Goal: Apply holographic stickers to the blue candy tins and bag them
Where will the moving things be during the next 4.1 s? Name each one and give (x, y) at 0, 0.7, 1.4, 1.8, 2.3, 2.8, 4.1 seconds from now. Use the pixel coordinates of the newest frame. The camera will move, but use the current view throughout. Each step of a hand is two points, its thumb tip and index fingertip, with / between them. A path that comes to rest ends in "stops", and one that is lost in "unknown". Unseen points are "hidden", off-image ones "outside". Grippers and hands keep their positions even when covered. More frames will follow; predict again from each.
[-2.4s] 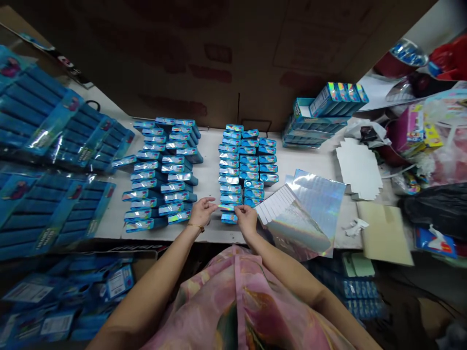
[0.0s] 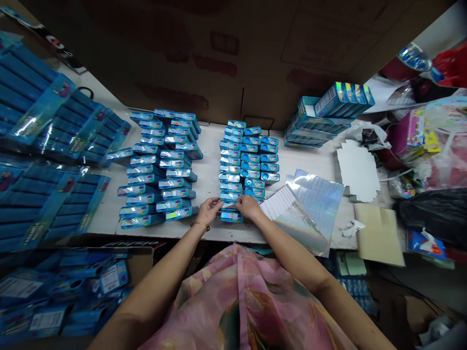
holographic sticker strip: hidden hidden hidden hidden hidden (328, 215) (229, 219)
left hand: (224, 202)/(220, 199) (225, 202)/(219, 196) (298, 193)/(296, 194) (311, 200)/(310, 202) (315, 203)/(313, 205) (304, 181)/(301, 182) (220, 217)/(217, 207)
right hand: (237, 204)/(237, 206) (247, 216)/(242, 212) (323, 217)/(315, 209) (321, 202)/(314, 195) (326, 208)/(317, 203) (345, 217)/(340, 217) (239, 218)/(238, 219)

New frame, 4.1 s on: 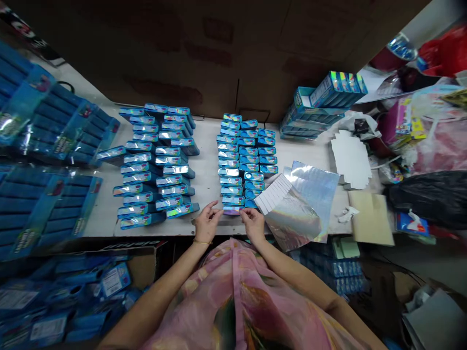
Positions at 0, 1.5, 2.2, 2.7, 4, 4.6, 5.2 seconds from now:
holographic sticker strip: (231, 212) (247, 207) (251, 202) stops
bunch of blue candy tins: (228, 157) (228, 157) (228, 157) (228, 157) (228, 149) (203, 152) hidden
left hand: (223, 210)/(219, 201) (230, 212)/(229, 200) (244, 200)/(240, 200) (245, 203)/(241, 199) (233, 165)/(231, 152) (209, 153)/(209, 144) (234, 126)/(235, 120)
right hand: (241, 210)/(241, 212) (261, 210)/(260, 210) (259, 202)/(257, 203) (261, 208)/(256, 200) (264, 205)/(257, 199) (265, 202)/(258, 197) (274, 211)/(270, 206)

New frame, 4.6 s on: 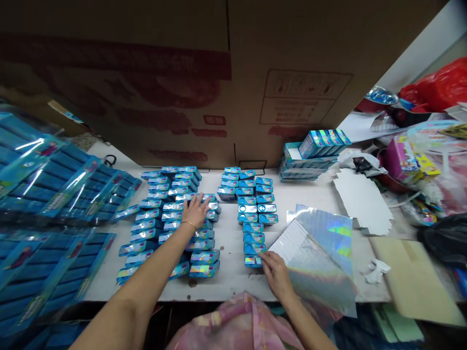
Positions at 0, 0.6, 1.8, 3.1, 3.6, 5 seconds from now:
holographic sticker sheet: (310, 264) (310, 264) (295, 268) (290, 260) (287, 226) (307, 264)
bunch of blue candy tins: (229, 182) (227, 179) (204, 179) stops
left hand: (210, 206)/(211, 197) (234, 178)/(235, 172) (296, 278)/(296, 273) (300, 291)/(290, 273) (285, 286)/(260, 243) (313, 272)/(303, 271)
right hand: (265, 261)/(257, 255) (276, 273)/(272, 265) (315, 246)/(313, 244) (325, 240)/(310, 227) (375, 242)/(366, 225) (391, 263)/(386, 266)

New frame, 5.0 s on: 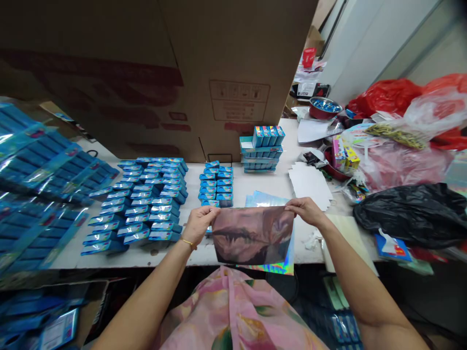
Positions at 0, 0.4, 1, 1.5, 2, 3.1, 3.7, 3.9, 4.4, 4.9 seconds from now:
holographic sticker sheet: (252, 233) (265, 241) (268, 240) (267, 235) (267, 235) (267, 235) (267, 235) (267, 235) (266, 236) (261, 236)
holographic sticker strip: hidden hidden hidden (230, 223) (196, 228) (205, 219) (206, 221) (208, 221) stops
left hand: (222, 210)/(221, 215) (248, 219)/(248, 220) (242, 221)/(242, 221) (218, 215)/(225, 218) (188, 227)/(188, 224) (196, 217)/(194, 213) (199, 219)/(197, 215) (197, 219)/(198, 217) (233, 238)/(233, 228) (238, 215)/(238, 219)
right hand: (284, 208)/(284, 212) (260, 210)/(256, 207) (246, 226)/(243, 226) (237, 222)/(237, 225) (204, 227)/(204, 231) (211, 217)/(212, 219) (212, 219)/(212, 218) (211, 226)/(208, 219) (237, 223)/(236, 220) (244, 220)/(238, 216)

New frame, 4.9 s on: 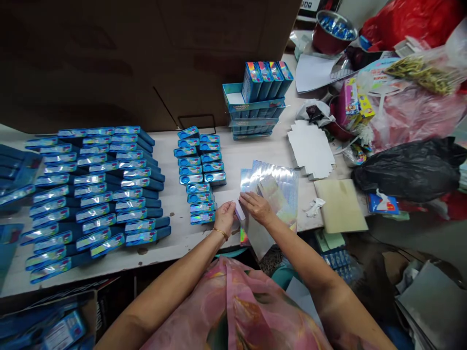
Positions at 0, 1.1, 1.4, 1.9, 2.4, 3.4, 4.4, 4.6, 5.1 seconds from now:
holographic sticker sheet: (264, 216) (257, 209) (257, 209) (257, 209) (263, 209) (256, 221) (249, 208) stops
holographic sticker strip: hidden (182, 199) (185, 200) (191, 199) (196, 199) (196, 199) hidden hidden hidden
holographic sticker strip: hidden hidden hidden hidden hidden (239, 199) (193, 189) (195, 189) (198, 188)
left hand: (237, 201)/(238, 203) (179, 198)/(175, 190) (183, 198)/(180, 190) (184, 209)/(191, 202) (228, 221)/(232, 213) (222, 199)/(229, 195) (184, 188)/(181, 184) (184, 190)/(181, 185) (181, 194)/(188, 189)
right hand: (245, 204)/(237, 201) (197, 196)/(198, 198) (201, 197)/(201, 200) (204, 206)/(197, 198) (242, 206)/(240, 203) (247, 202)/(246, 206) (200, 187)/(202, 189) (200, 192)/(198, 186) (239, 191)/(235, 185)

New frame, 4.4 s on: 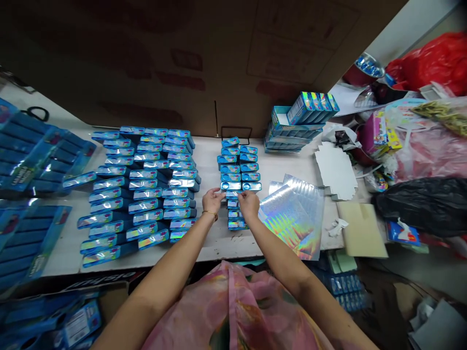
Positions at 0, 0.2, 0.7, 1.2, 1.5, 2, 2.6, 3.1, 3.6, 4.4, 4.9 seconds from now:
holographic sticker sheet: (287, 220) (287, 220) (283, 222) (283, 227) (293, 225) (292, 228) (291, 224) (291, 224) (291, 224) (294, 229) (287, 219)
holographic sticker strip: hidden hidden hidden hidden hidden (280, 208) (229, 187) (226, 185) (231, 186) stops
left hand: (225, 193)/(221, 188) (224, 194)/(220, 189) (228, 198)/(232, 195) (269, 212)/(268, 209) (274, 208)/(273, 211) (267, 198)/(269, 200) (222, 188)/(216, 179) (219, 184)/(216, 178) (218, 191)/(223, 184) (276, 208)/(275, 212) (262, 192)/(266, 195)
right hand: (241, 194)/(241, 196) (241, 199)/(238, 193) (273, 202)/(269, 196) (272, 204)/(271, 205) (285, 212)/(278, 208) (292, 205)/(290, 208) (238, 185)/(237, 188) (235, 184)/(234, 187) (246, 192)/(239, 186) (285, 210)/(278, 205) (290, 202)/(287, 203)

